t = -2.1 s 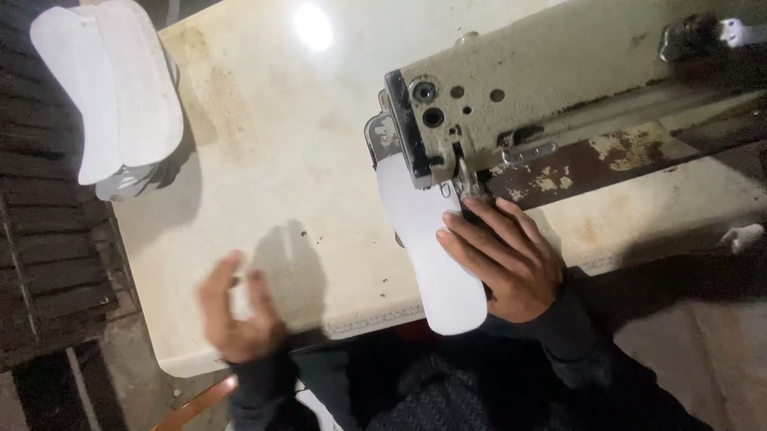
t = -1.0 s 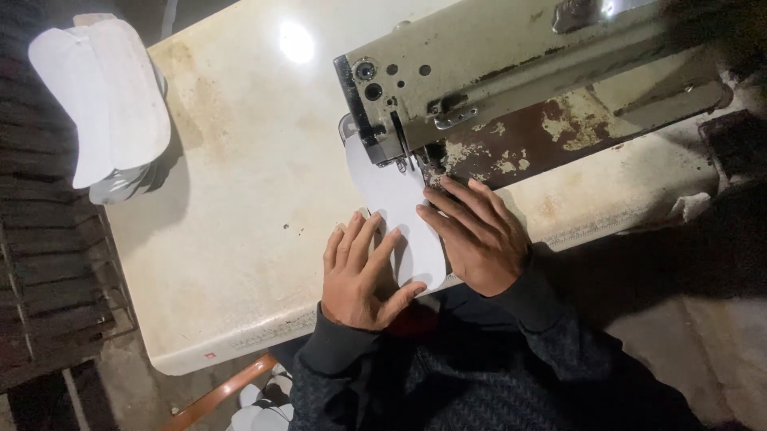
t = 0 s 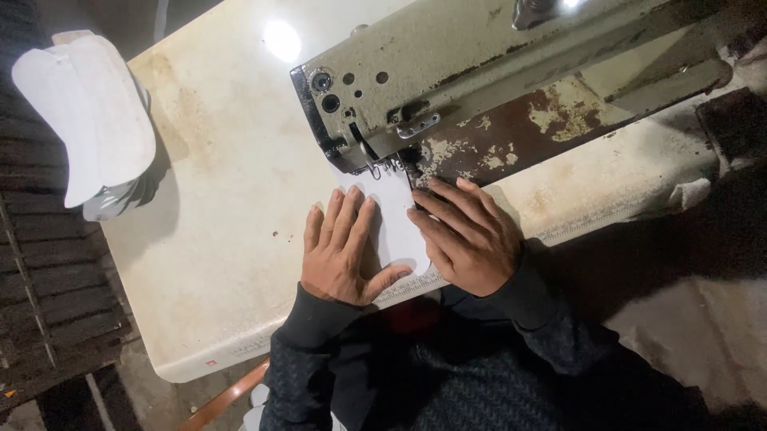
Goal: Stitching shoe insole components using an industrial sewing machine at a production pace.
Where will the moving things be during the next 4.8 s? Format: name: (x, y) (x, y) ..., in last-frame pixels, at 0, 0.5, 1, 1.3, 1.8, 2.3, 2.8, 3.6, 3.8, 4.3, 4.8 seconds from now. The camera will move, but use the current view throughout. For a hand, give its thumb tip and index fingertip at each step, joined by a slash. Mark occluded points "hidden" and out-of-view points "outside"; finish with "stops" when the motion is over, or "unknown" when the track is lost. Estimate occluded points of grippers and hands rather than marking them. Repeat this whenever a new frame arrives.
white shoe insole: (385, 199) (386, 193) (383, 190) (381, 186) (379, 182) (376, 180) (375, 180) (371, 176) (370, 173) (364, 170) (356, 167)
left hand: (412, 274)/(373, 201) (411, 268)/(367, 191) (407, 263)/(360, 179) (404, 259)/(356, 174) (398, 252)/(351, 166) (398, 241)/(352, 153) (393, 227)/(350, 144) (385, 205)/(348, 137) (383, 213)/(351, 141) (378, 204)/(348, 132) (374, 195)/(344, 127)
right hand: (426, 229)/(409, 213) (426, 228)/(410, 214) (419, 237)/(411, 217) (413, 245)/(409, 221) (412, 244)/(411, 220) (412, 244)/(410, 222) (414, 242)/(411, 219) (411, 244)/(408, 212) (411, 245)/(407, 210) (402, 251)/(403, 205) (395, 251)/(397, 197)

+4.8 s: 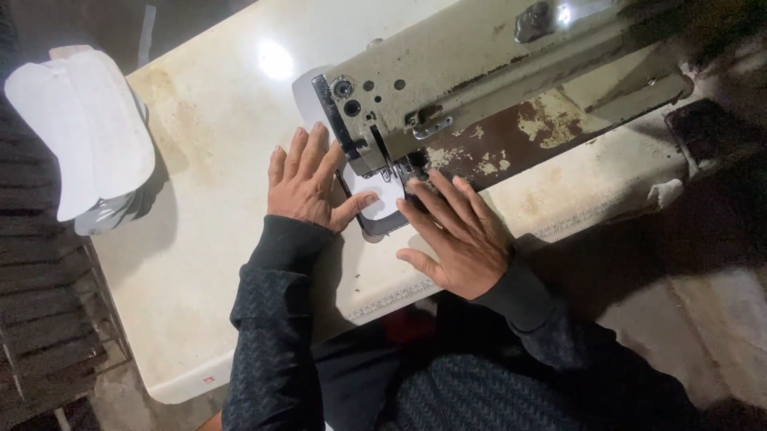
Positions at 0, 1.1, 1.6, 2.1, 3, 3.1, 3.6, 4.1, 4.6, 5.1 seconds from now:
white shoe insole: (358, 175) (333, 138) (321, 144) (316, 163) (323, 202) (323, 204) (339, 230) (370, 233) (381, 225) (386, 216)
left hand: (375, 202)/(344, 137) (366, 182)/(332, 130) (371, 191)/(321, 141) (358, 199)/(320, 160) (331, 248)/(293, 220) (330, 250)/(295, 225) (356, 295)/(327, 270) (384, 322)/(390, 312) (429, 310)/(424, 291) (424, 289)/(391, 245)
right hand: (399, 255)/(400, 202) (393, 242)/(398, 193) (392, 243)/(399, 193) (392, 243)/(400, 194) (395, 243)/(404, 195) (396, 243)/(404, 196) (395, 242)/(409, 197) (400, 243)/(405, 196) (421, 227)/(403, 197) (426, 220)/(405, 198)

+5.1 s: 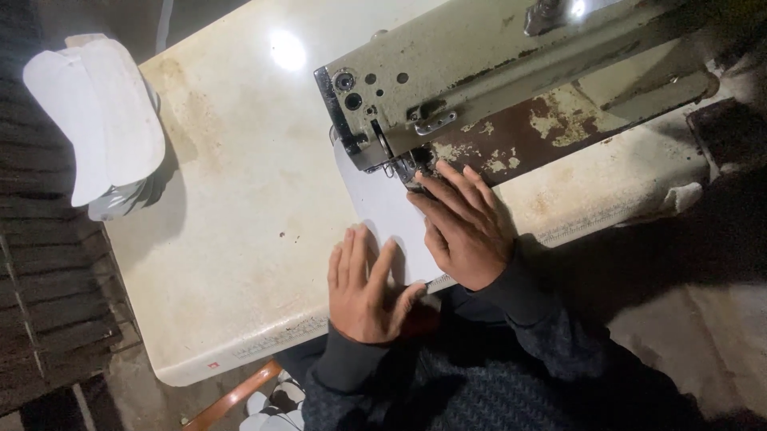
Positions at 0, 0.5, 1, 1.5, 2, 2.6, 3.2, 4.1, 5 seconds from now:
white shoe insole: (388, 211) (384, 206) (383, 200) (383, 192) (382, 187) (378, 185) (372, 180) (331, 136) (315, 156)
left hand: (424, 286)/(392, 240) (413, 274)/(384, 224) (409, 265)/(378, 212) (402, 257)/(373, 202) (390, 245)/(364, 190) (380, 231)/(355, 180) (374, 220)/(348, 166) (378, 207)/(352, 159) (375, 208)/(346, 171)
right hand: (429, 216)/(408, 193) (424, 217)/(412, 190) (426, 220)/(415, 193) (420, 222)/(416, 193) (412, 226)/(414, 194) (410, 229)/(415, 199) stops

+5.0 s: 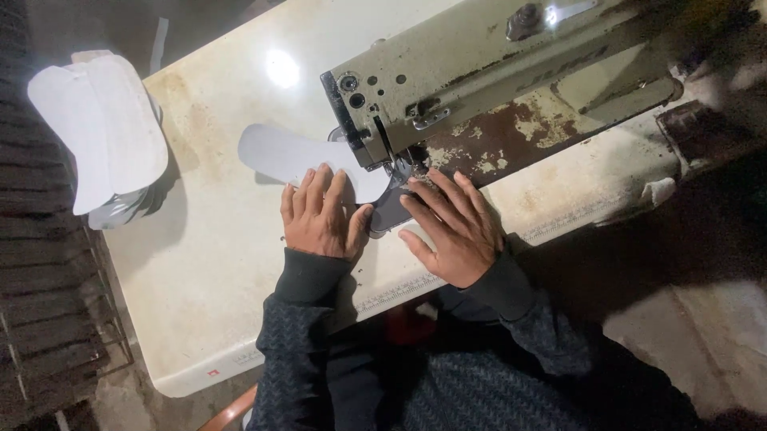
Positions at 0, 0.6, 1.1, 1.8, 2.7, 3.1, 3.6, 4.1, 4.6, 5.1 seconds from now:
white shoe insole: (315, 162) (319, 205) (342, 208) (372, 224) (379, 208) (376, 203) (374, 193) (370, 185) (364, 178) (354, 170)
left hand: (373, 210)/(344, 175) (371, 230)/(348, 200) (368, 241)/(344, 209) (407, 303)/(394, 267) (413, 283)/(405, 260) (416, 276)/(380, 232) (409, 264)/(374, 220) (405, 251)/(369, 209) (404, 241)/(365, 200) (401, 227)/(363, 190)

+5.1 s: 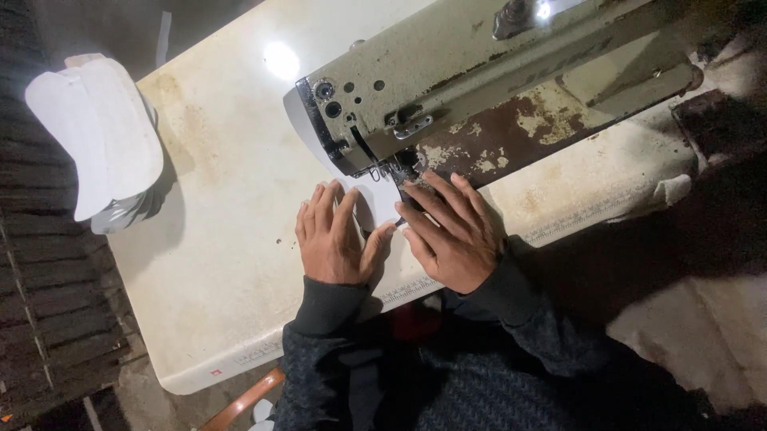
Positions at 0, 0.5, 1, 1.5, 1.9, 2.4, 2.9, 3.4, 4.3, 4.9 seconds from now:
white shoe insole: (345, 174) (335, 156) (327, 138) (325, 128) (313, 137) (310, 192) (317, 194) (312, 202) (381, 270) (405, 243)
left hand: (396, 230)/(356, 193) (390, 216)/(350, 181) (387, 206)/(342, 154) (375, 195)/(352, 156) (376, 193)/(340, 151) (360, 221)/(328, 197) (339, 216)/(318, 190) (334, 228)/(300, 200) (348, 347)/(368, 322) (415, 309)/(406, 285)
right hand: (406, 229)/(399, 207) (406, 230)/(399, 207) (406, 230)/(401, 203) (407, 229)/(404, 203) (405, 231)/(403, 206) (406, 232)/(402, 207) (405, 231)/(402, 207) (407, 230)/(404, 205) (415, 276)/(390, 244) (440, 237)/(413, 216)

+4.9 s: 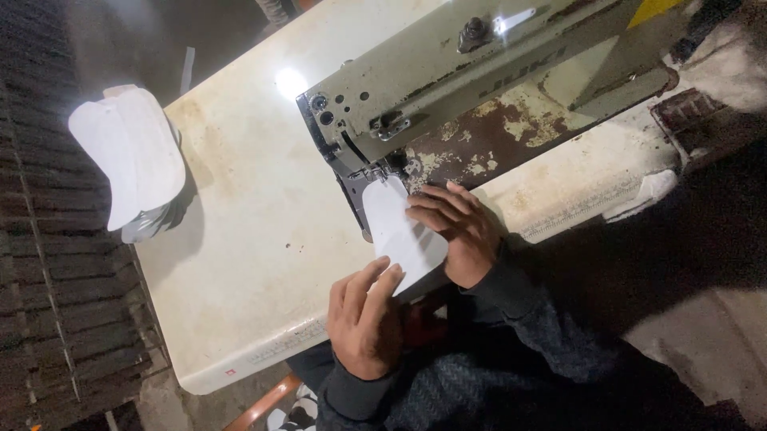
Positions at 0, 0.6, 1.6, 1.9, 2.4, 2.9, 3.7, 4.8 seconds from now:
white shoe insole: (399, 237) (401, 237) (378, 208) (369, 199) (368, 186) (369, 179) (369, 177) (349, 136)
white shoe insole: hidden hidden outside outside hidden hidden (419, 304) (413, 283)
left hand: (405, 292)/(397, 271) (315, 340)/(305, 321) outside outside unknown
right hand: (435, 234)/(408, 215) (417, 299)/(404, 234) (424, 285)/(420, 252) (413, 269)/(405, 246) (406, 258)/(394, 233) (403, 246)/(391, 220) (405, 245)/(391, 223) (412, 240)/(396, 220)

